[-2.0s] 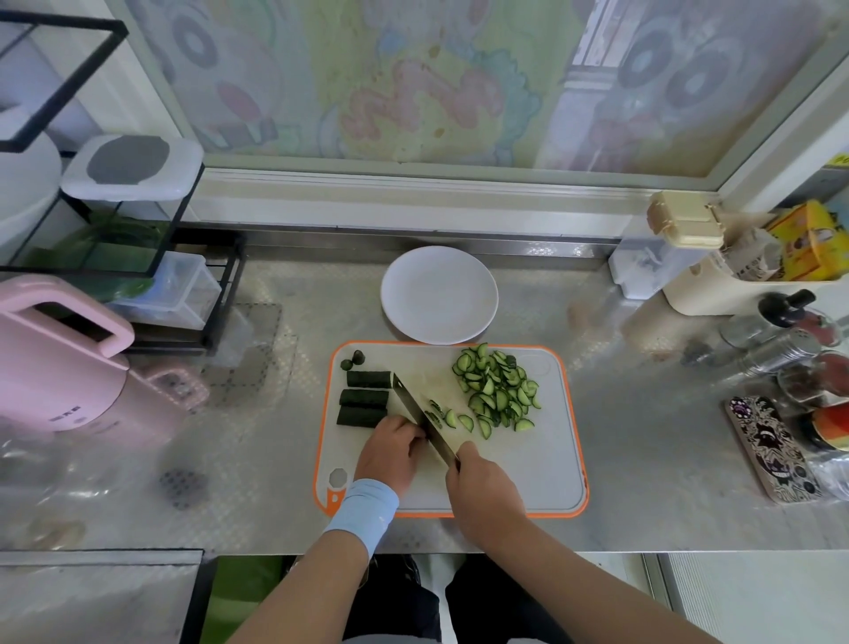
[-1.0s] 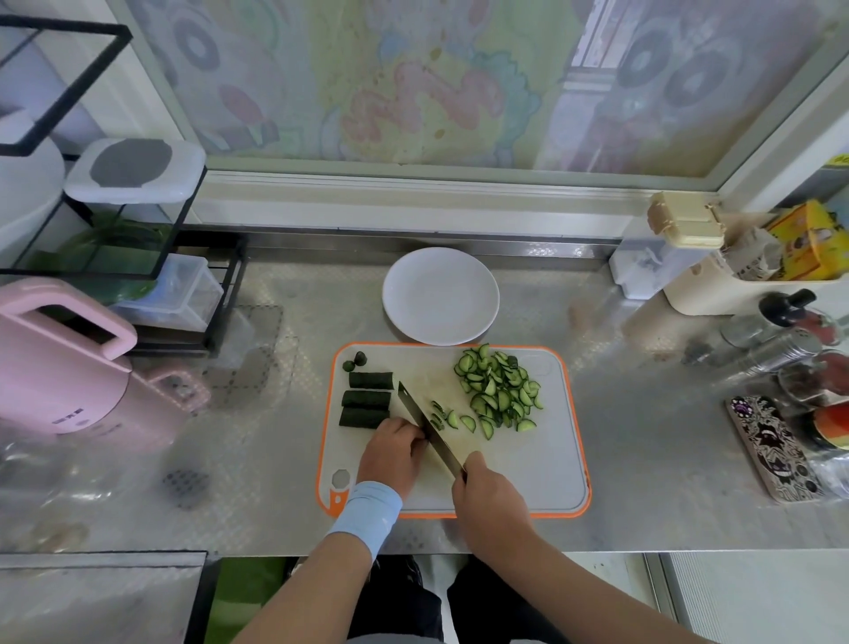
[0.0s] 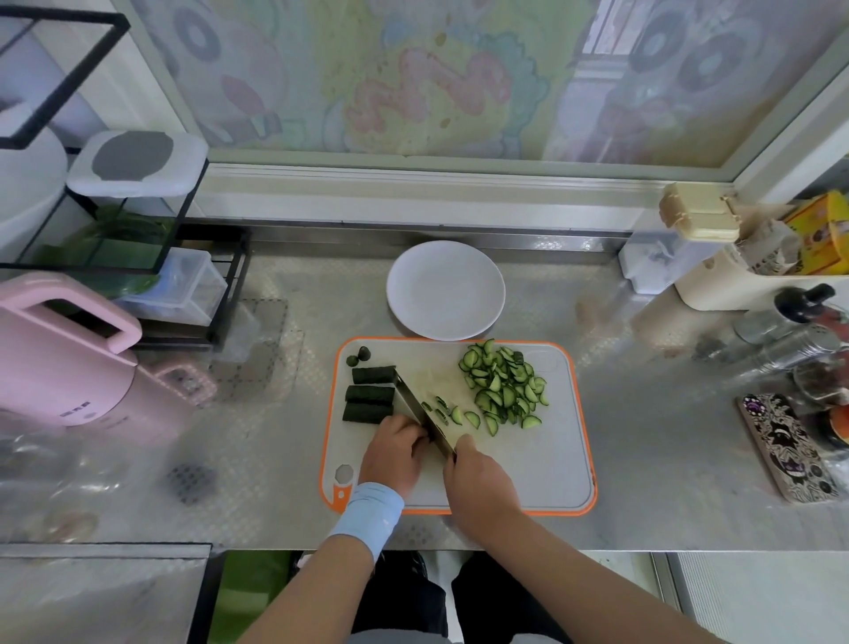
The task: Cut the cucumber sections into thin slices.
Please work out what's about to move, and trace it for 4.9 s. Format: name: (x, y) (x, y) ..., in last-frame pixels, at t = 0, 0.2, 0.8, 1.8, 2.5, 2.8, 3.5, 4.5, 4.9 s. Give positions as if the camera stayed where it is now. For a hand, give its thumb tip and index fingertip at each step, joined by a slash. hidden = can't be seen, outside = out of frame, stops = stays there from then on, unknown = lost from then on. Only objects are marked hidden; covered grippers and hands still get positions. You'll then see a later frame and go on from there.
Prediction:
kitchen knife: (423, 416) (429, 422) (430, 430) (430, 430) (441, 395) (456, 376) (477, 419) (510, 399) (501, 398)
left hand: (421, 441)/(425, 441) (421, 440)/(424, 440) (419, 440)/(423, 441) (419, 442)/(423, 441) (430, 431)/(435, 429) (398, 400)/(408, 394) (457, 394)/(456, 385) (502, 387)/(489, 368) (480, 388)/(501, 385)
right hand: (453, 457)/(461, 461) (464, 467)/(472, 476) (465, 478)/(471, 484) (466, 477)/(469, 483) (468, 438)/(477, 451) (490, 406)/(500, 424) (504, 423)/(509, 413) (532, 403)/(531, 389) (526, 403)/(524, 390)

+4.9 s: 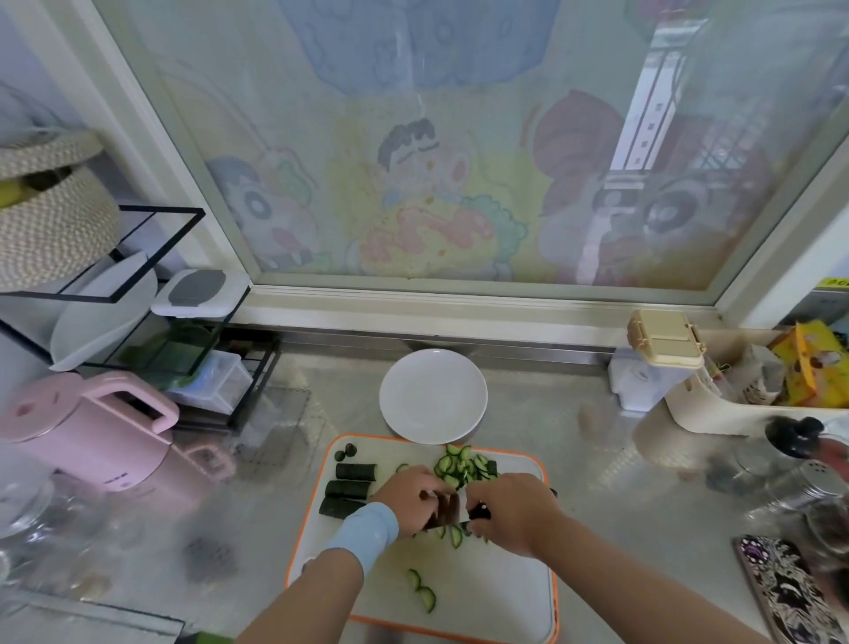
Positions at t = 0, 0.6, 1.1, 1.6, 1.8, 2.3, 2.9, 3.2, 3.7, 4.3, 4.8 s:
kitchen knife: (447, 509) (426, 511) (435, 512) (442, 510) (445, 514) (436, 528) (400, 520) (415, 499) (472, 442) (508, 464) (503, 449)
pile of cucumber slices: (464, 467) (464, 467) (464, 467) (464, 467) (464, 467) (464, 467) (464, 467) (464, 491) (468, 495) (478, 495) (478, 491)
left hand: (433, 495)/(455, 494) (373, 487)/(403, 477) (414, 597)/(407, 554) (423, 584)/(423, 552) (389, 525)/(398, 508) (360, 523)/(373, 505) (342, 501)/(354, 482) (352, 481)/(365, 466) (420, 481)/(427, 450) (455, 476)/(465, 451) (454, 495)/(448, 469)
right hand: (469, 516)/(472, 503) (464, 514)/(471, 510) (476, 533)/(480, 552) (480, 534)/(484, 553) (481, 535)/(488, 555) (477, 554)/(484, 565) (426, 558)/(432, 578) (429, 540)/(432, 553) (511, 474)/(507, 479) (553, 491)/(550, 501) (548, 486)/(546, 488)

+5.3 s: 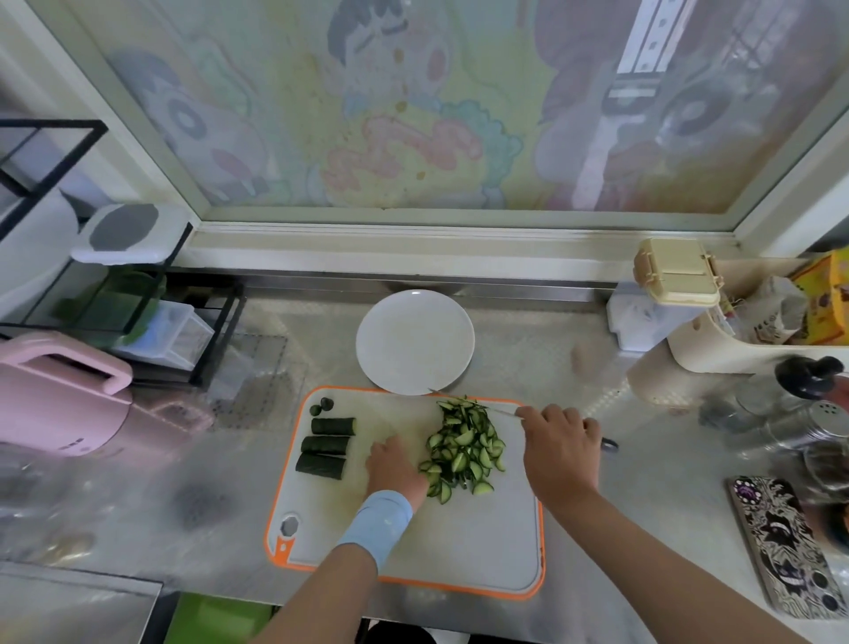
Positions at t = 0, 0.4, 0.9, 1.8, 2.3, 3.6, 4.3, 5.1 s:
kitchen knife: (480, 404) (494, 401) (499, 406) (374, 432) (424, 417) (381, 428) (411, 402) (364, 441)
cucumber section: (320, 466) (320, 466) (320, 466) (320, 466) (320, 466) (320, 466) (327, 476) (335, 487)
cucumber section: (325, 445) (325, 445) (325, 445) (325, 445) (325, 445) (327, 446) (398, 443) (409, 427)
pile of cucumber slices: (463, 449) (464, 450) (468, 452) (457, 446) (429, 463) (442, 448) stops
left hand: (409, 476)/(403, 444) (419, 437)/(420, 402) (424, 443)/(436, 406) (315, 454)/(327, 432) (403, 452)/(425, 429) (320, 449)/(308, 423) (385, 436)/(396, 422) (346, 492)/(346, 470)
right hand: (542, 434)/(527, 423) (554, 430)/(542, 421) (560, 438)/(555, 433) (406, 457)/(406, 472) (454, 453)/(457, 473) (412, 467)/(413, 482) (441, 443)/(439, 454) (401, 468)/(398, 471)

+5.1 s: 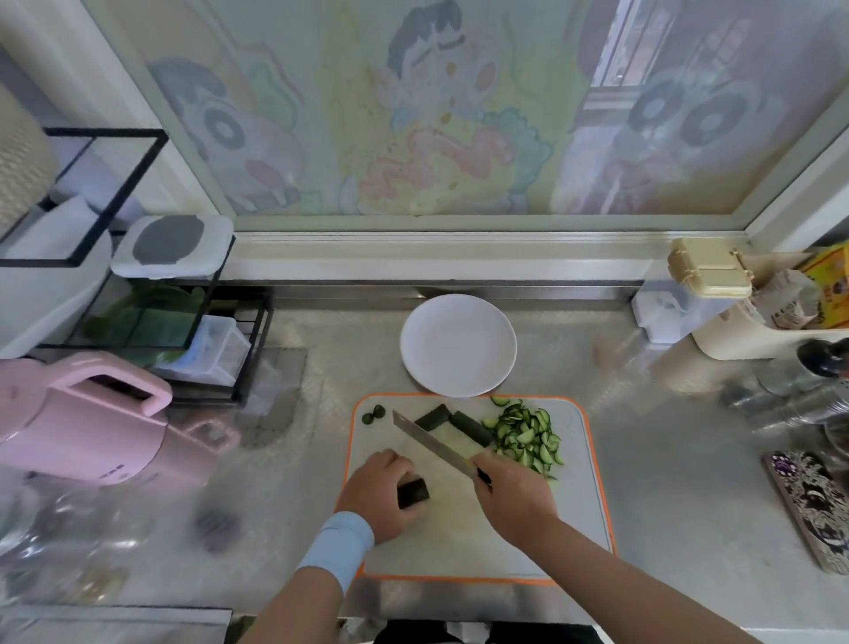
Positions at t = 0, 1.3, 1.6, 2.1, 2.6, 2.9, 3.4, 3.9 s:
kitchen knife: (435, 445) (403, 462) (422, 450) (413, 462) (413, 469) (417, 472) (411, 464) (424, 475)
cucumber section: (411, 493) (420, 477) stops
left hand: (421, 497)/(414, 476) (414, 478)/(421, 469) (417, 486)/(418, 479) (420, 488)/(425, 479) (413, 495)/(420, 486) (417, 487)/(422, 485) (415, 487)/(423, 487) (415, 494)/(422, 485)
right hand: (478, 468)/(472, 471) (454, 477)/(439, 464) (464, 467)/(447, 451) (456, 482)/(439, 466) (469, 508)/(450, 479) (470, 501)/(452, 482) (460, 498)/(442, 478) (472, 502)/(457, 490)

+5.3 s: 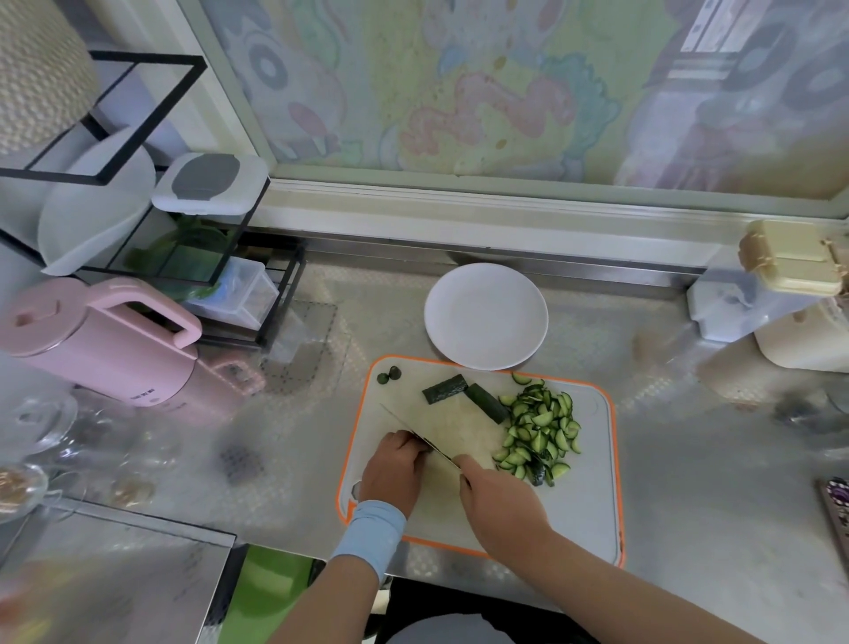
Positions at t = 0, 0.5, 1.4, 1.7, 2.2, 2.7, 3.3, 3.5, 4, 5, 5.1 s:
kitchen knife: (422, 437) (417, 437) (414, 436) (421, 440) (419, 440) (424, 445) (419, 444) (406, 431) (419, 448) (406, 446) (403, 443)
right hand: (465, 473)/(457, 462) (456, 464)/(448, 458) (454, 463)/(456, 468) (460, 472)/(463, 474) (458, 470)/(461, 473) (464, 479)/(472, 489) (459, 473)/(464, 479) (450, 462)/(452, 468) (462, 480)/(471, 489) (447, 480)/(456, 490) (442, 476)/(451, 486)

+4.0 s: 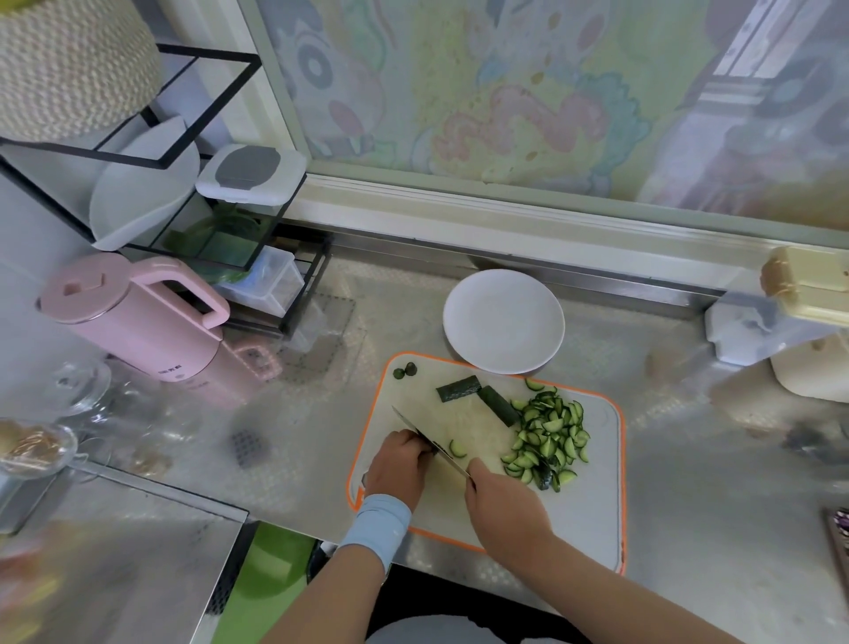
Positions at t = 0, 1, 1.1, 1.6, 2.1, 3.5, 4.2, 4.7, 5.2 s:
kitchen knife: (431, 442) (419, 439) (415, 436) (408, 428) (413, 434) (418, 442) (409, 434) (419, 451) (403, 434)
left hand: (426, 446)/(433, 444) (420, 447)/(427, 445) (421, 447)/(429, 443) (418, 447)/(427, 443) (419, 446)/(428, 440) (420, 454)/(423, 451) (417, 458)/(423, 458) (419, 461)/(421, 459) (415, 466)/(419, 464)
right hand: (471, 476)/(479, 485) (456, 474)/(465, 485) (451, 471)/(460, 481) (442, 463)/(454, 476) (447, 468)/(457, 478) (456, 477)/(466, 490) (444, 465)/(454, 476) (458, 483)/(469, 498) (440, 466)/(450, 478)

